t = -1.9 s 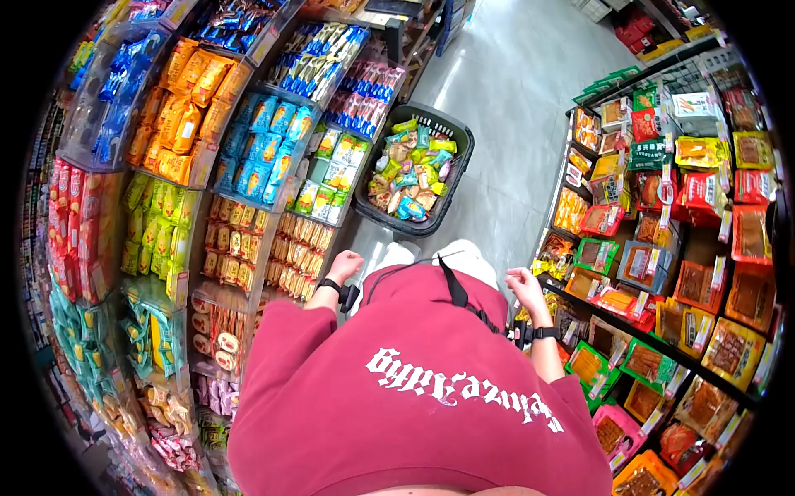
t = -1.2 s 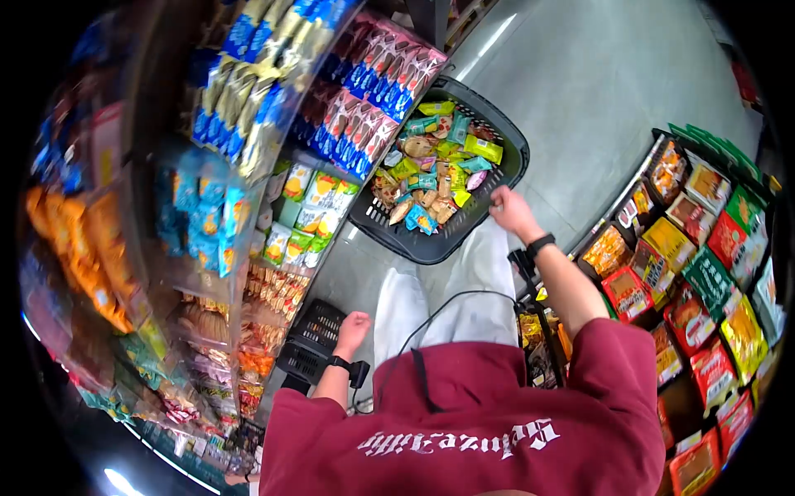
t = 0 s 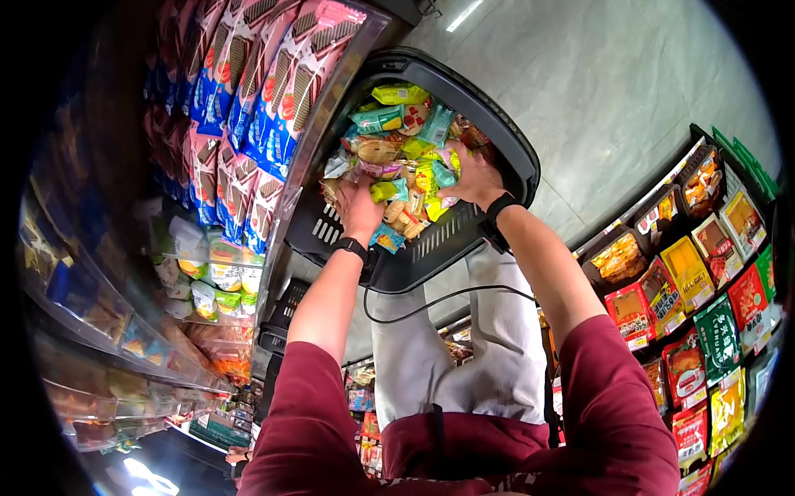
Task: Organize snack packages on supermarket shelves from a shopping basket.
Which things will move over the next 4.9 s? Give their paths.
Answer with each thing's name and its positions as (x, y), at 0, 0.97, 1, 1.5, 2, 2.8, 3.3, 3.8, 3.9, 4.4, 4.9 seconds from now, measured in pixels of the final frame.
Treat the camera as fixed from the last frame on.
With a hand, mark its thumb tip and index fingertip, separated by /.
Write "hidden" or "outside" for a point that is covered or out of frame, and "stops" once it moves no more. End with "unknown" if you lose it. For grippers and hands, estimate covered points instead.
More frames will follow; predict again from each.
yellow-green snack packet: (388, 191) (388, 263) (384, 284) outside outside (376, 473) (354, 461) (307, 453) (297, 453) (246, 424) (213, 395)
yellow-green snack packet: (452, 162) (443, 271) (442, 289) outside outside (379, 482) (351, 473) (296, 459) (285, 457) (247, 432) (222, 417)
teal snack packet: hidden (428, 240) (428, 254) (401, 489) (408, 477) (377, 452) (352, 444) (302, 433) (291, 431) (246, 403) (213, 371)
left hand: (383, 200)/(370, 174) (375, 260)/(394, 244) (371, 280)/(389, 262) outside outside (379, 476)/(370, 469) (352, 463)/(350, 457) (306, 455)/(304, 449) (297, 455)/(293, 448) (244, 428)/(243, 418) (209, 399)/(210, 388)
right hand: (445, 194)/(450, 143) (410, 272)/(415, 248) (408, 290)/(412, 268) outside outside (379, 477)/(364, 477) (354, 470)/(341, 468) (300, 458)/(289, 456) (291, 456)/(279, 454) (252, 432)/(238, 426) (227, 416)/(217, 410)

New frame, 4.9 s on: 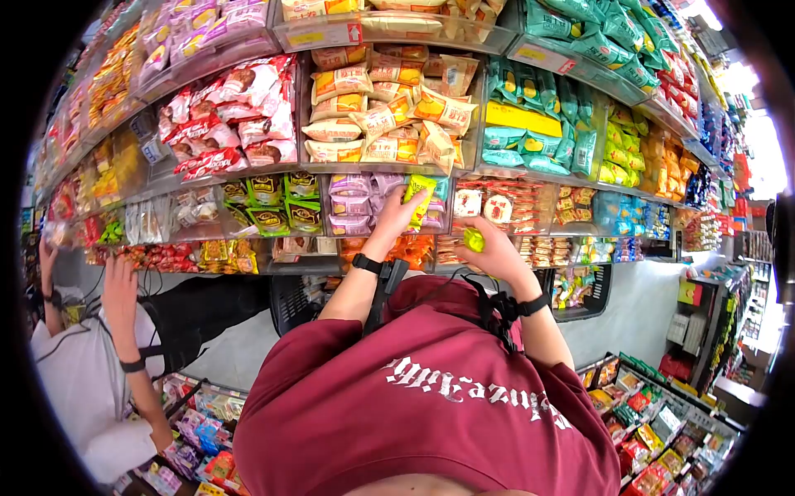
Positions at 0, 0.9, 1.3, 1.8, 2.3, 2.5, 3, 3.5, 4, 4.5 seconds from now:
yellow-green snack packet: (419, 198) (421, 196) (440, 245) (541, 129) (543, 129) (537, 133) (483, 246) (416, 241) (517, 271) (549, 288)
yellow-green snack packet: (473, 239) (495, 226) (554, 227) (583, 225) (589, 224) (565, 234) (522, 253) (496, 253) (569, 263) (600, 266)
teal snack packet: (437, 195) (436, 191) (454, 227) (529, 122) (525, 111) (511, 107) stops
left hand: (424, 191)/(417, 188) (427, 186)/(415, 181) (441, 239)/(435, 228) (564, 126)/(538, 114) (555, 135)/(532, 111) (545, 145)/(517, 116) (482, 237)/(480, 238) (409, 223)/(418, 235) (518, 258)/(516, 260) (552, 278)/(546, 272)
right hand: (455, 250)/(457, 221) (480, 235)/(477, 210) (545, 239)/(539, 212) (580, 233)/(576, 209) (579, 228)/(580, 206) (552, 240)/(554, 216) (501, 260)/(510, 233) (487, 263)/(487, 231) (565, 271)/(570, 238) (602, 268)/(611, 246)

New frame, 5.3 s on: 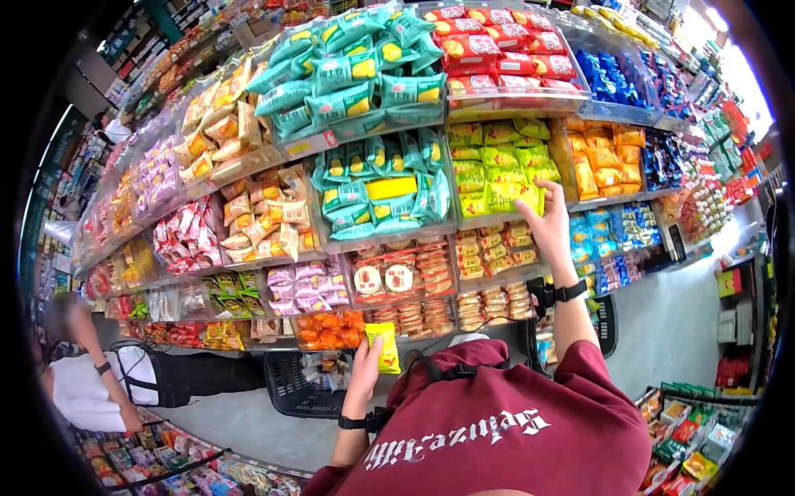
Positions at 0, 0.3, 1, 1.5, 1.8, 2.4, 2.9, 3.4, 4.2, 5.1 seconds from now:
yellow-green snack packet: (384, 347) (404, 348) (435, 315) (458, 294) (468, 296) (496, 167) (475, 170) (475, 170) hidden hidden
yellow-green snack packet: (514, 197) (489, 151) (470, 149) (470, 149) (470, 149) hidden hidden hidden hidden hidden
left hand: (383, 336)/(388, 332) (394, 334)/(400, 331) (435, 303)/(433, 300) (455, 308)/(450, 271) (437, 304)/(435, 281) (406, 301)/(406, 295) (407, 304)/(409, 301) (393, 317)/(398, 319) (413, 356)/(413, 358) (502, 347)/(498, 348)
right hand: (515, 205)/(532, 188) (494, 154)/(510, 139) (500, 199)/(500, 184) (475, 282)/(475, 269) (488, 289)/(490, 280) (525, 160)/(529, 160) (513, 179)/(514, 167) (531, 337)/(533, 332) (554, 405)/(553, 403) (580, 427)/(580, 426)

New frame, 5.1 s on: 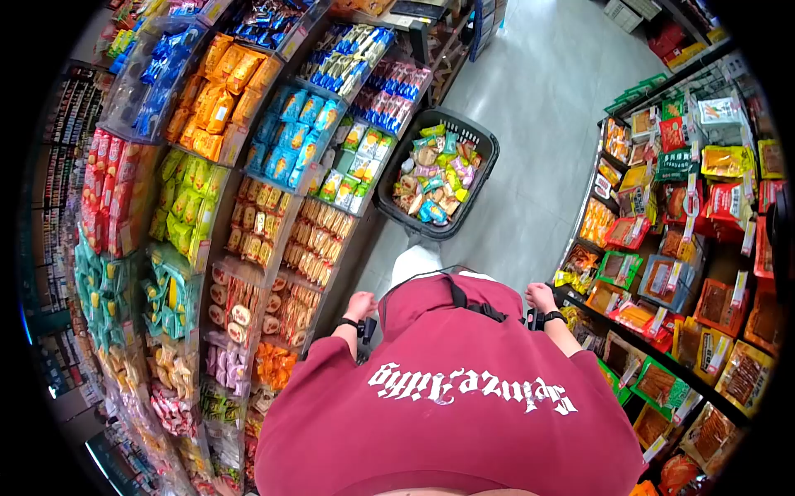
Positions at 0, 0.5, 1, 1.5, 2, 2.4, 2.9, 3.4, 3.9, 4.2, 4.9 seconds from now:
teal snack packet: (450, 143) (450, 143) (450, 143) (456, 129) (457, 146) (449, 133) (435, 148) (519, 152) (554, 199) (502, 249) (384, 402)
teal snack packet: hidden hidden (431, 137) (431, 137) (431, 137) (431, 137) (430, 143) (522, 145) (495, 205) (471, 254) (395, 385)
round cake in red-edged wrapper: hidden hidden hidden hidden hidden hidden (440, 157) (392, 175) (370, 253) (432, 306) (363, 406)
left hand: (373, 285)/(375, 287) (362, 226)/(365, 229) (411, 254)/(410, 260) (438, 254)/(432, 262) (433, 145)/(429, 141) (438, 150)/(427, 139) (439, 164)/(434, 155) (395, 179)/(385, 177) (369, 257)/(361, 247) (431, 316)/(416, 302) (360, 417)/(351, 393)
right hand: (522, 280)/(522, 279) (501, 210)/(501, 210) (474, 157)/(477, 162) (444, 129)/(459, 128) (454, 144)/(459, 136) (449, 130)/(450, 121) (439, 146)/(432, 139) (507, 158)/(511, 149) (535, 207)/(539, 199) (496, 266)/(491, 251) (378, 415)/(362, 395)

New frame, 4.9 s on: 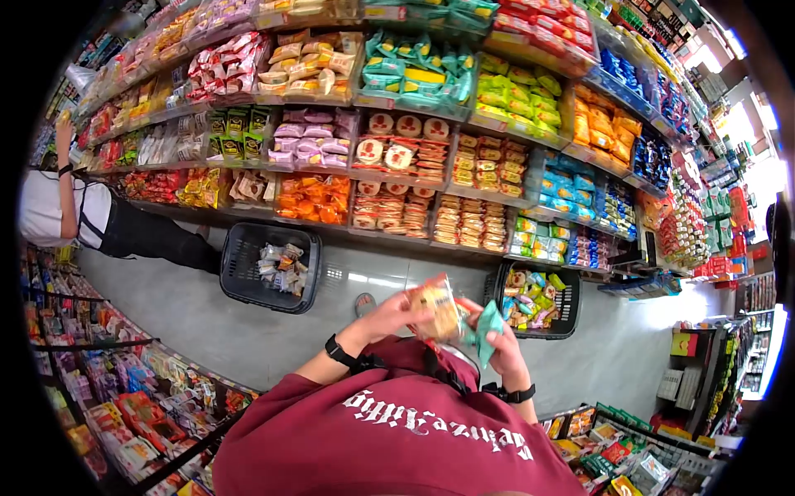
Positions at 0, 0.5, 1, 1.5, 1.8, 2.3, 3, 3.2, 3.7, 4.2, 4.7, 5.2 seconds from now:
teal snack packet: (489, 331) (445, 239) (481, 137) (461, 93) (437, 64) (425, 67) stops
teal snack packet: (467, 330) (401, 232) (411, 182) (426, 169) (425, 167) (389, 150) (443, 73) (440, 40) (436, 36) (439, 37) (430, 33) (430, 33)
round cake in red-edged wrapper: (435, 309) (356, 222) (371, 178) (387, 165) (385, 158) (349, 147) (378, 109) (373, 106) (359, 115) (366, 116) (357, 114) (356, 115)
left hand: (426, 311)/(434, 288) (344, 216)/(363, 214) (360, 173)/(369, 171) (375, 159)/(384, 159) (371, 152)/(381, 153) (337, 144)/(348, 143) (367, 108)/(374, 108) (366, 102)/(371, 102) (353, 113)/(359, 112) (359, 112)/(366, 112) (351, 110)/(359, 110) (351, 111)/(358, 111)
right hand: (485, 332)/(467, 305) (445, 225)/(430, 216) (474, 128)/(470, 123) (462, 87)/(466, 82) (437, 54)/(450, 48) (422, 71)/(426, 57) (447, 75)/(453, 72) (440, 44)/(454, 39) (428, 58)/(431, 43) (431, 54)/(444, 39) (424, 61)/(438, 48) (417, 61)/(422, 48)

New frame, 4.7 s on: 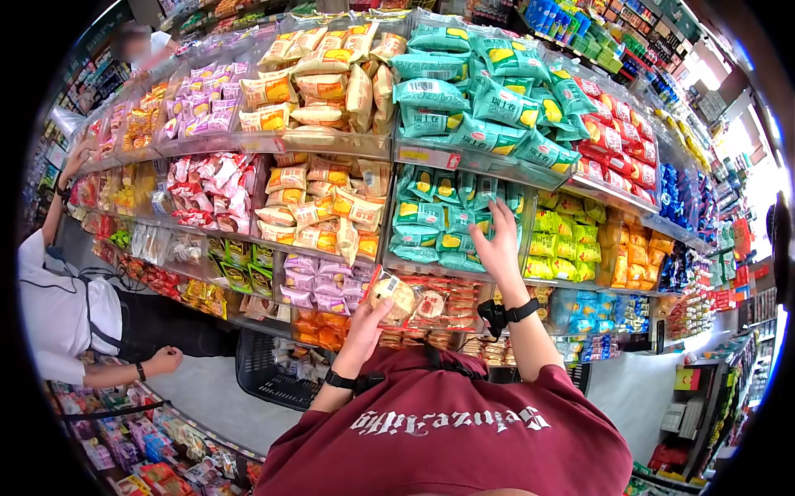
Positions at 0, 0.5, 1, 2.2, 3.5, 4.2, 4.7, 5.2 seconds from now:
round cake in red-edged wrapper: (391, 299) (390, 299) (398, 295) (428, 359) (380, 401) (515, 391) (533, 378) (462, 326)
round cake in red-edged wrapper: hidden hidden (427, 299) (460, 305) stops
left hand: (385, 298)/(391, 288) (384, 298)/(390, 287) (388, 298)/(393, 285) (429, 367)/(420, 350) (376, 411)/(379, 393) (502, 401)/(511, 387) (520, 390)/(510, 372) (451, 335)/(448, 330)
right hand: (471, 225)/(487, 202) (465, 230)/(470, 208) (448, 299)/(446, 279) (475, 316)/(470, 313) (500, 430)/(503, 432) (552, 374)/(543, 370) (539, 386)/(536, 369) (501, 367)/(498, 358)

